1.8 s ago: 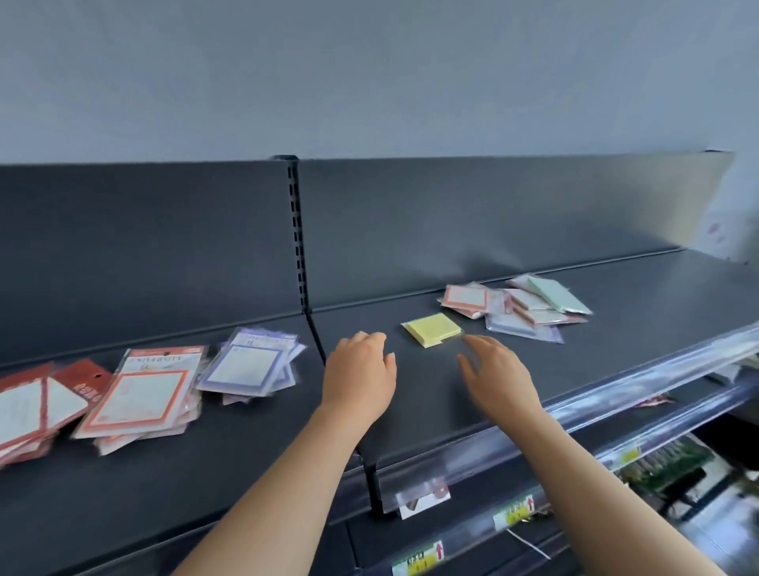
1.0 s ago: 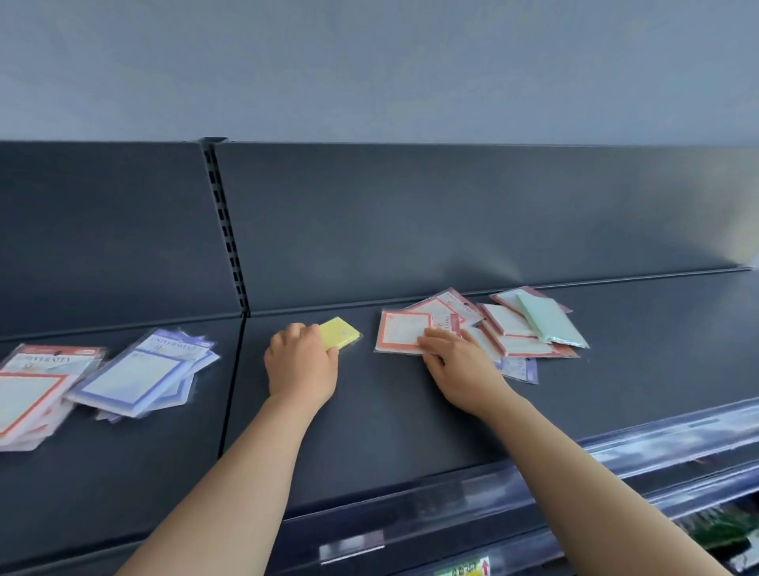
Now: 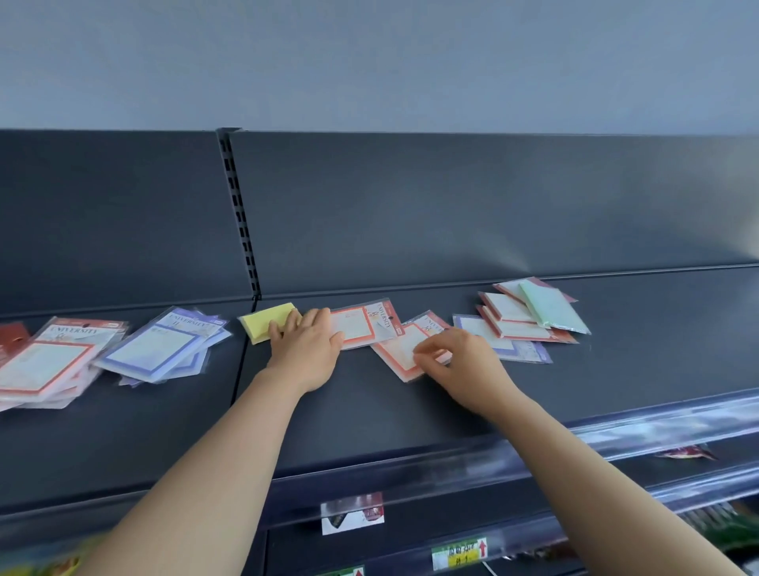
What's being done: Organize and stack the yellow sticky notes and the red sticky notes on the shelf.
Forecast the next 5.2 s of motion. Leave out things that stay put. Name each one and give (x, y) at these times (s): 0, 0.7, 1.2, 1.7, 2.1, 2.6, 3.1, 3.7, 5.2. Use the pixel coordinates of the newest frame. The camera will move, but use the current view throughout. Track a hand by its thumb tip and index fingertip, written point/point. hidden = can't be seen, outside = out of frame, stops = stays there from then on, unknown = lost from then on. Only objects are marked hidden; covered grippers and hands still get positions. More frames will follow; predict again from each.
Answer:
yellow sticky note pad: (268, 321) (268, 321) (268, 321) (268, 321) (268, 321) (268, 321) (268, 321) (268, 321) (352, 343)
orange-bordered sticky note pack: (359, 324) (395, 336) (363, 347) (296, 341) (131, 357) outside outside hidden hidden
orange-bordered sticky note pack: (412, 346) (417, 370) (418, 382) (397, 339) (252, 330) (78, 340) (46, 344) (48, 353) (48, 353)
purple-bordered sticky note pack: (500, 341) (500, 341) (500, 341) (500, 341) (500, 341) (500, 341) (500, 341) (500, 341) (425, 360)
left hand: (337, 330)/(327, 320) (391, 343)/(362, 333) (371, 358)/(315, 345) (291, 345)/(273, 337) (84, 377)/(97, 353) outside outside (4, 334)/(24, 324) (351, 349)/(342, 355)
right hand: (418, 353)/(415, 347) (425, 380)/(438, 341) (411, 405)/(449, 354) (413, 330)/(428, 307) (278, 320)/(281, 298) (99, 339)/(102, 320) (64, 350)/(81, 365) (136, 348)/(161, 333) (426, 365)/(420, 337)

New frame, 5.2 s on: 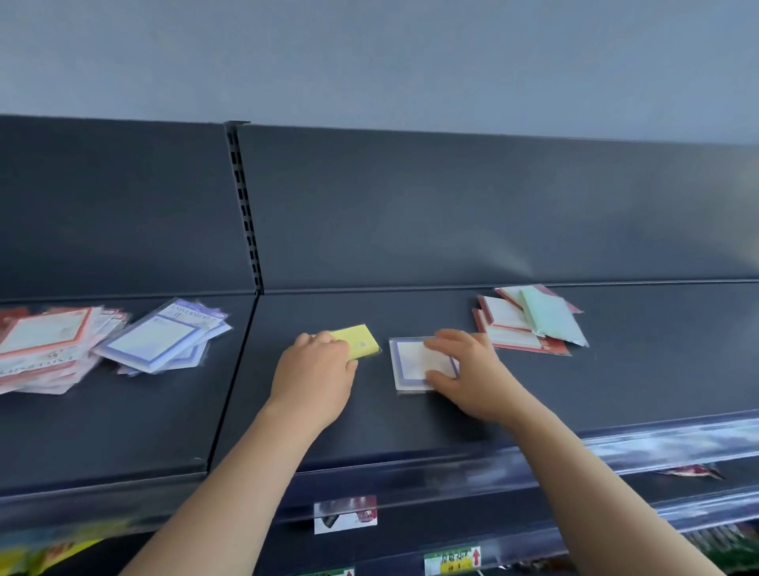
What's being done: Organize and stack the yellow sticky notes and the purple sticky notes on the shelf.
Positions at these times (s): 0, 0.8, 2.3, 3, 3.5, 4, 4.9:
yellow sticky note pad: (353, 342) (318, 342) outside outside outside stops
purple-bordered sticky note pack: (427, 363) (414, 362) (166, 332) stops
left hand: (351, 348)/(342, 354) (315, 357)/(302, 325) outside outside outside outside (230, 334)/(234, 329)
right hand: (427, 369)/(422, 339) (415, 345)/(425, 321) outside outside outside outside (302, 356)/(320, 336)

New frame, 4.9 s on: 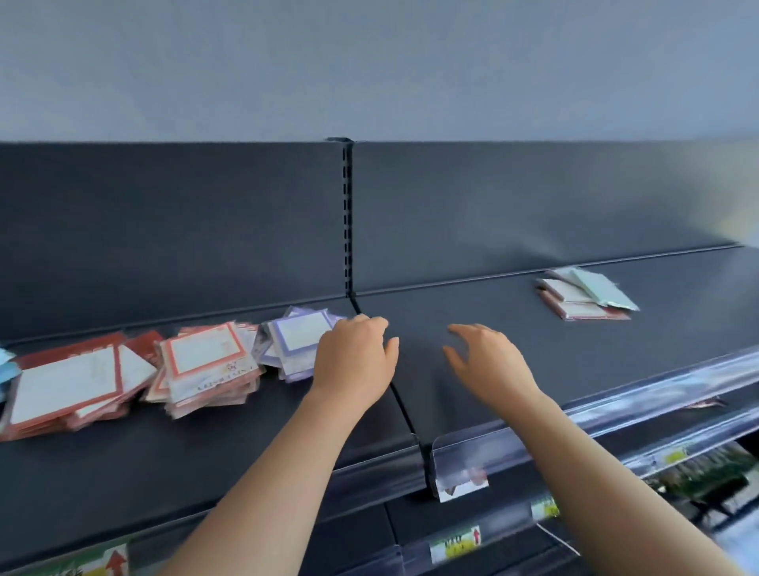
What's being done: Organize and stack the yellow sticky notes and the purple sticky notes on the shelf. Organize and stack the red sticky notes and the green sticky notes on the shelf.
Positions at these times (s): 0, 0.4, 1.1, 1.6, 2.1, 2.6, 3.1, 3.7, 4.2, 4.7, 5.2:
green sticky note pad: (604, 289) (604, 289) (587, 281) (529, 302) (537, 297) (515, 274) (367, 297) (97, 329) (173, 299) (107, 305) outside
red sticky note pack: (569, 276) (569, 276) (569, 276) (569, 276) (483, 292) (449, 271) (281, 296) outside (29, 358) (82, 382) (82, 382)
left hand: (392, 330)/(380, 327) (465, 323)/(451, 320) (495, 309)/(480, 302) (474, 297)/(452, 287) (482, 304)/(475, 300) (440, 299)/(433, 288) (268, 333)/(251, 314) outside outside outside outside
right hand: (448, 343)/(449, 325) (526, 330)/(528, 316) (562, 298)/(563, 278) (519, 311)/(515, 283) (528, 305)/(535, 282) (524, 281)/(516, 262) (384, 303)/(377, 280) (153, 332)/(145, 301) (215, 307)/(205, 282) (159, 304)/(149, 277) outside

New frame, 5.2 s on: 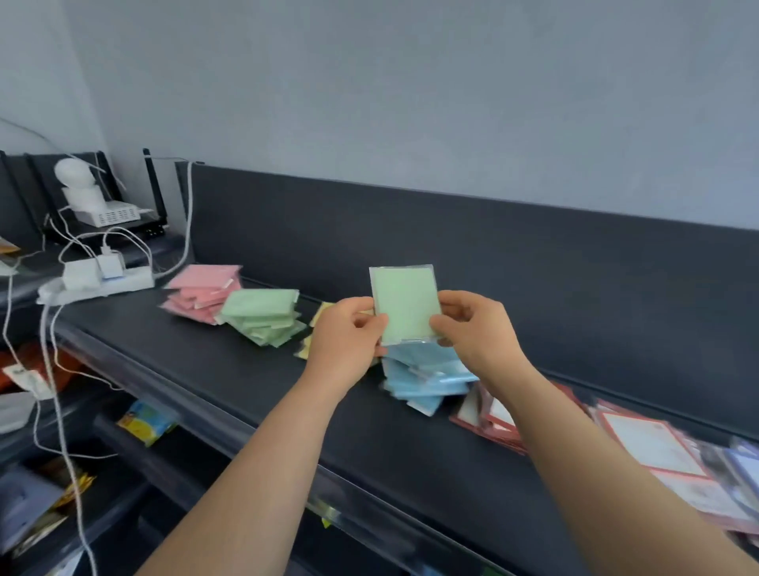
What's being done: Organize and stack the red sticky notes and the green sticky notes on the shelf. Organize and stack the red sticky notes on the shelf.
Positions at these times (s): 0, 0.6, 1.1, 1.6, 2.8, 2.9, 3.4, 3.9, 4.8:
green sticky note pad: (406, 304) (265, 288) (270, 298) stops
red sticky note pack: hidden hidden hidden hidden outside outside outside outside (758, 455)
left hand: (383, 316)/(390, 307) (240, 292)/(238, 281) (253, 285)/(255, 278) (421, 338)/(422, 333) outside outside outside outside (726, 482)/(709, 414)
right hand: (437, 320)/(428, 301) (287, 301)/(290, 302) (295, 296)/(309, 296) (471, 358)/(483, 345) outside outside outside outside outside

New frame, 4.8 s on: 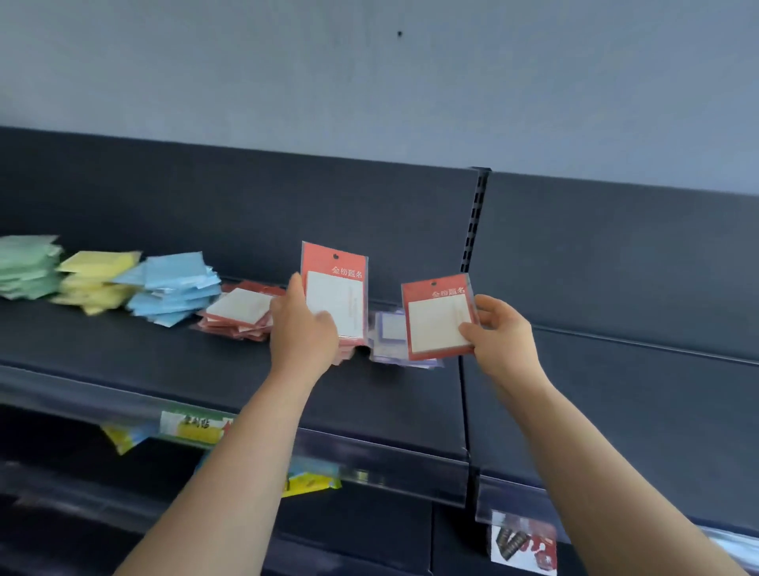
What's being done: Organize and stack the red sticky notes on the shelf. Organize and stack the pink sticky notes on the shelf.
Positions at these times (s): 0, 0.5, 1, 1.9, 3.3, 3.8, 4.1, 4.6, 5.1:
green sticky note pad: (24, 251) (24, 251) (24, 251) (24, 251) (39, 249) (51, 250) stops
red sticky note pack: (334, 295) (248, 297) (212, 293) hidden hidden hidden hidden hidden hidden
red sticky note pack: (440, 317) (295, 281) (241, 293) (205, 290) hidden hidden hidden hidden hidden
left hand: (310, 312)/(314, 276) (236, 293)/(236, 284) (207, 291)/(216, 287) (56, 295)/(72, 288) (8, 245)/(17, 262) outside outside outside outside
right hand: (469, 328)/(469, 296) (328, 291)/(326, 269) (271, 301)/(267, 302) (126, 287)/(141, 285) (30, 254)/(56, 254) outside outside outside outside

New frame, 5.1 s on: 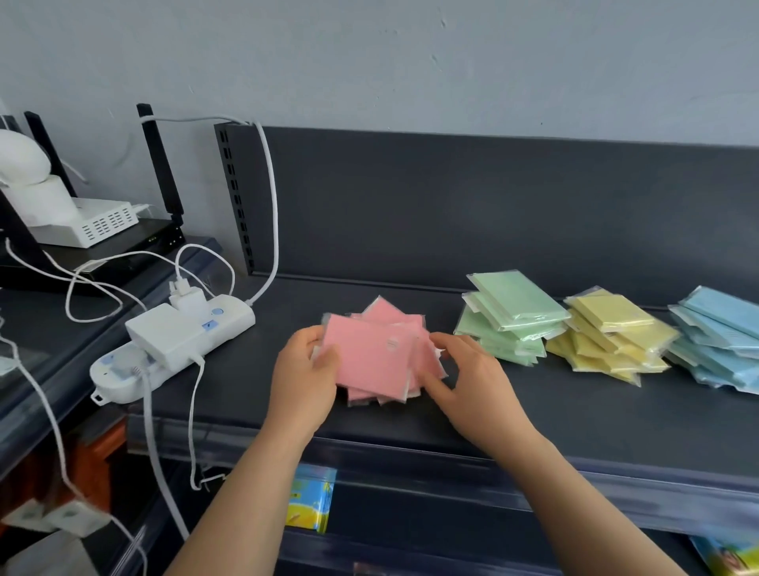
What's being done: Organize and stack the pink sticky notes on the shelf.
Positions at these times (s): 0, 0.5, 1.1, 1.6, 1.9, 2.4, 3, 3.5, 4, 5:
pink sticky note pad: (369, 355) (395, 368) (334, 312) (325, 304) (324, 291) (340, 275) (314, 292) (313, 290) (327, 283) (384, 258)
pink sticky note pad: hidden (387, 320) (387, 320) (392, 324) (415, 281) (385, 278) (313, 290) (312, 288) (326, 280) (382, 254)
bunch of pink sticky note pads: hidden hidden hidden hidden (374, 325) (374, 325) (374, 325) (376, 327) (390, 280) (383, 256)
left hand: (328, 347)/(329, 326) (358, 357)/(357, 346) (307, 324)/(300, 316) (298, 320)/(290, 311) (300, 303)/(289, 290) (343, 264)/(341, 255) (291, 294)/(283, 275) (289, 295)/(280, 280) (319, 277)/(325, 266) (362, 254)/(354, 234)
right hand: (422, 364)/(426, 329) (441, 363)/(446, 358) (420, 353)/(424, 322) (429, 324)/(421, 329) (450, 279)/(441, 275) (417, 262)/(404, 259) (403, 327)/(408, 318) (398, 334)/(398, 323) (422, 268)/(415, 262) (412, 266)/(417, 236)

